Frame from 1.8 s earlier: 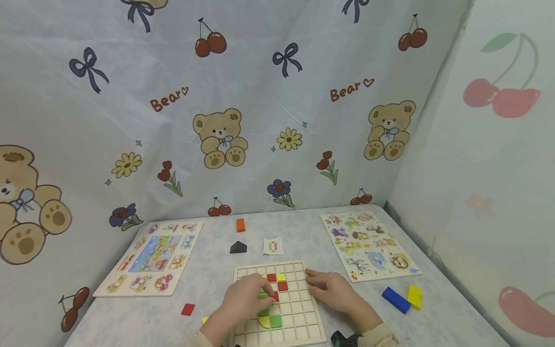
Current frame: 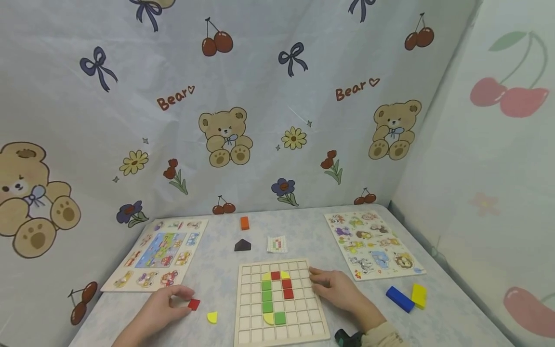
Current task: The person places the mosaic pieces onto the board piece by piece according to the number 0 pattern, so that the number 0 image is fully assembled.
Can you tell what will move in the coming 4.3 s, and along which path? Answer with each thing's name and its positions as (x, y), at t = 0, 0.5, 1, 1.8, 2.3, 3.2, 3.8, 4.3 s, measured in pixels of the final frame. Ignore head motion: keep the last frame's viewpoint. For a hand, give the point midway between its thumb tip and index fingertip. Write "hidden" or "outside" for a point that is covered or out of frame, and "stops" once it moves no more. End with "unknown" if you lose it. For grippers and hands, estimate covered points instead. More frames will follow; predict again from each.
red square mosaic tile: (193, 304) (203, 299) (265, 302) (292, 305) stops
yellow quarter-circle mosaic tile: (212, 317) (212, 317) (212, 317) (212, 317) (212, 317) (216, 315) (250, 312) (291, 317)
left hand: (196, 305) (207, 302) (270, 308) (296, 311) (234, 290) (221, 314) (255, 316) (296, 325)

